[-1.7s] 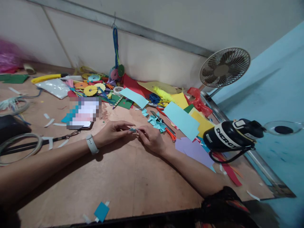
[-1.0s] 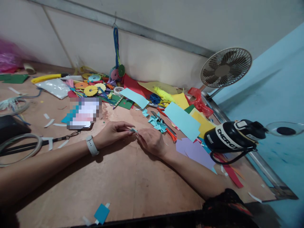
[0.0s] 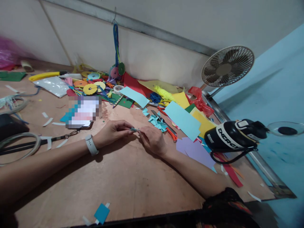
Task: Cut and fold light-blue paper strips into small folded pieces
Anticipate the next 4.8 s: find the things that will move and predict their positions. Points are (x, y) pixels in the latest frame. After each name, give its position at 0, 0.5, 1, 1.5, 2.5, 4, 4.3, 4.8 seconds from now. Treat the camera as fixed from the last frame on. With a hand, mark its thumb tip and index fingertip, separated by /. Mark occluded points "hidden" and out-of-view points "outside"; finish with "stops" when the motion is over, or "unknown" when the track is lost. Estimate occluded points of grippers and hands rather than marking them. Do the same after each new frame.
left hand: (134, 132)/(134, 130) (133, 132)/(134, 130) (134, 132)/(134, 130) (133, 132)/(134, 130) (134, 134)/(136, 128) (132, 137)/(139, 129) (132, 138)/(140, 132) (133, 134)/(136, 127)

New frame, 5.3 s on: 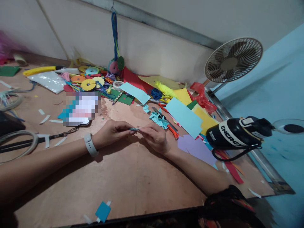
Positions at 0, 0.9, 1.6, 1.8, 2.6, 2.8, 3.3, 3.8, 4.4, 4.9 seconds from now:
small folded light-blue paper piece: (134, 130) (135, 130) (135, 131) (135, 130) (137, 137) (137, 136) (137, 130) (133, 130) (134, 126) (134, 126)
left hand: (134, 132)/(136, 132) (136, 126)/(134, 136) (135, 129)/(131, 143) (135, 129)/(132, 143) (138, 137)/(132, 147) (138, 137)/(132, 147) (137, 134)/(137, 140) (136, 134)/(138, 138) (138, 130)/(138, 134) (137, 130)/(138, 134)
right hand: (141, 133)/(136, 130) (138, 132)/(140, 137) (138, 133)/(141, 139) (137, 132)/(140, 139) (139, 132)/(142, 139) (139, 131)/(141, 138) (144, 125)/(141, 129) (138, 133)/(133, 129) (142, 128)/(136, 121) (172, 116)/(176, 102)

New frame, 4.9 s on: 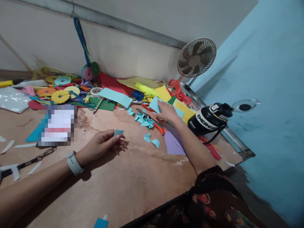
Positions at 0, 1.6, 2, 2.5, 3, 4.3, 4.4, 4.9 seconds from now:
small folded light-blue paper piece: (119, 132) (114, 131) (108, 125) (112, 130) (116, 134) stops
scissors with red and yellow handles: hidden (125, 131) (117, 133) (141, 122) (144, 134) stops
left hand: (123, 136)/(125, 140) (117, 133)/(125, 130) (113, 128)/(120, 124) (116, 133)/(122, 132) (118, 137)/(123, 138) (119, 138)/(123, 140) (119, 139)/(124, 140) (120, 140)/(123, 143)
right hand: (156, 114)/(158, 101) (142, 131)/(142, 134) (128, 144)/(128, 135) (135, 131)/(144, 132) (144, 143)/(148, 132) stops

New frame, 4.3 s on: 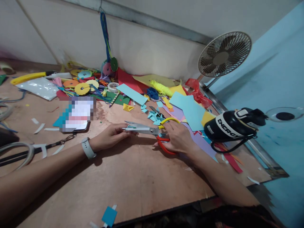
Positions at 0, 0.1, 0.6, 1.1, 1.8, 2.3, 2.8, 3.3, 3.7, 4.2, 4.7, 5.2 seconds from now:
small folded light-blue paper piece: (132, 127) (132, 128) (131, 129) (131, 129) (130, 129) (128, 126) (128, 126) (128, 126) (128, 126) (127, 120) stops
left hand: (132, 133)/(136, 135) (132, 133)/(136, 136) (133, 135)/(135, 138) (133, 135)/(136, 138) (135, 134)/(136, 138) (133, 131)/(135, 135) (134, 130)/(136, 135) (134, 129)/(135, 137) (134, 129)/(136, 135) (130, 123)/(134, 127) (131, 123)/(131, 120) (129, 120)/(127, 121)
right hand: (154, 141)/(163, 129) (154, 142)/(163, 130) (154, 143)/(161, 130) (155, 143)/(162, 130) (156, 140)/(164, 132) (158, 141)/(167, 132) (161, 140)/(170, 134) (162, 138)/(172, 133) (161, 138)/(171, 132) (158, 138)/(167, 132) (158, 137)/(168, 130) (157, 143)/(167, 137)

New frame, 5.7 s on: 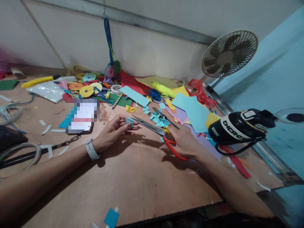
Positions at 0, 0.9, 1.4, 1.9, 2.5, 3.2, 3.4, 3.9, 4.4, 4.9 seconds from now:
small folded light-blue paper piece: (130, 121) (133, 125) (133, 126) (133, 127) (133, 128) (132, 127) (132, 128) (135, 130) (133, 128) (133, 132)
scissors with red and yellow handles: (161, 132) (159, 136) (159, 136) (159, 137) (159, 137) (158, 138) (158, 138) (163, 129) (161, 129) (173, 117)
left hand: (132, 124)/(130, 123) (134, 130)/(134, 128) (135, 131)/(134, 130) (134, 132)/(134, 130) (135, 133)/(135, 132) (134, 133)/(136, 133) (135, 133)/(137, 132) (136, 133)/(134, 131) (136, 130)/(135, 130) (136, 128)/(137, 128)
right hand: (158, 147)/(167, 138) (153, 151)/(164, 139) (152, 155)/(162, 138) (152, 154)/(162, 139) (151, 156)/(162, 141) (152, 153)/(163, 142) (153, 152)/(164, 144) (156, 143)/(167, 135) (159, 137)/(168, 128) (175, 120)/(180, 117)

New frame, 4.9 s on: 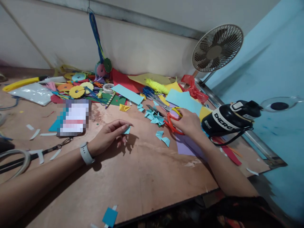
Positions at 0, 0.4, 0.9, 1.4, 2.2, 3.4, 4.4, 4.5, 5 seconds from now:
small folded light-blue paper piece: (127, 130) (121, 135) (121, 138) (130, 127) (131, 131) (128, 126) (130, 128) (129, 127) (128, 124)
small folded light-blue paper piece: hidden hidden hidden hidden hidden (148, 119) (136, 130) (136, 130) (133, 127)
left hand: (130, 126)/(131, 126) (129, 126)/(132, 122) (131, 127)/(133, 123) (129, 126)/(127, 134) (131, 130)/(130, 138) (131, 126)/(131, 131) (131, 130)/(136, 131) (130, 129)/(136, 130) (127, 125)/(133, 128)
right hand: (169, 116)/(174, 112) (174, 114)/(177, 111) (126, 141)/(126, 139) (133, 126)/(136, 133) (133, 127)/(137, 134) (150, 120)/(150, 121) (138, 128)/(137, 128) (137, 128)/(135, 129) (136, 132)/(136, 133)

